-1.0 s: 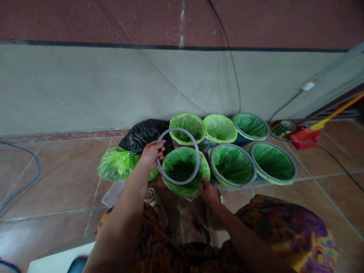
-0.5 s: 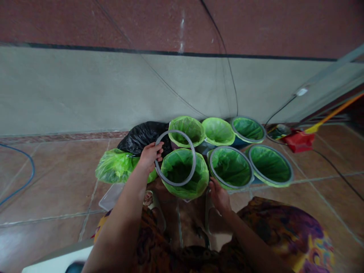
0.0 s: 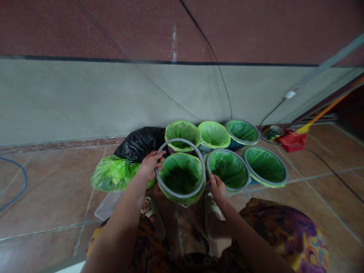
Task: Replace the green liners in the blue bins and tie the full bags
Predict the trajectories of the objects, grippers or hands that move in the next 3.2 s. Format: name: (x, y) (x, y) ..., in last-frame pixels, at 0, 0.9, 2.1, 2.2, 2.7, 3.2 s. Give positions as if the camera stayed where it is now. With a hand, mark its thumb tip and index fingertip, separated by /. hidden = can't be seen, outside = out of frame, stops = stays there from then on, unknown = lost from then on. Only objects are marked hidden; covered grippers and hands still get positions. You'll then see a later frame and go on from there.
grey plastic bin rim ring: (180, 168) (189, 176) (182, 179) stops
left hand: (167, 153)/(166, 154) (176, 158)/(174, 162) (161, 169)/(161, 170) (160, 170)/(161, 169) (159, 173)/(161, 173) (160, 173)/(160, 173)
right hand: (211, 176)/(207, 177) (209, 180)/(207, 177) (199, 174)/(200, 165) (195, 172)/(196, 160) (193, 170)/(190, 159) (182, 168)/(176, 156)

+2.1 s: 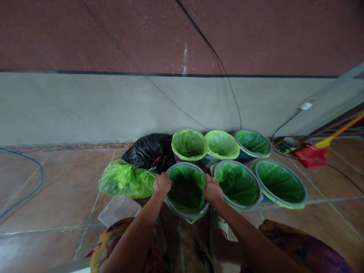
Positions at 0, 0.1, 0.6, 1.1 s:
right hand: (204, 186)/(207, 176) (201, 183)/(202, 170) (198, 180)/(196, 168) (187, 177)/(182, 165)

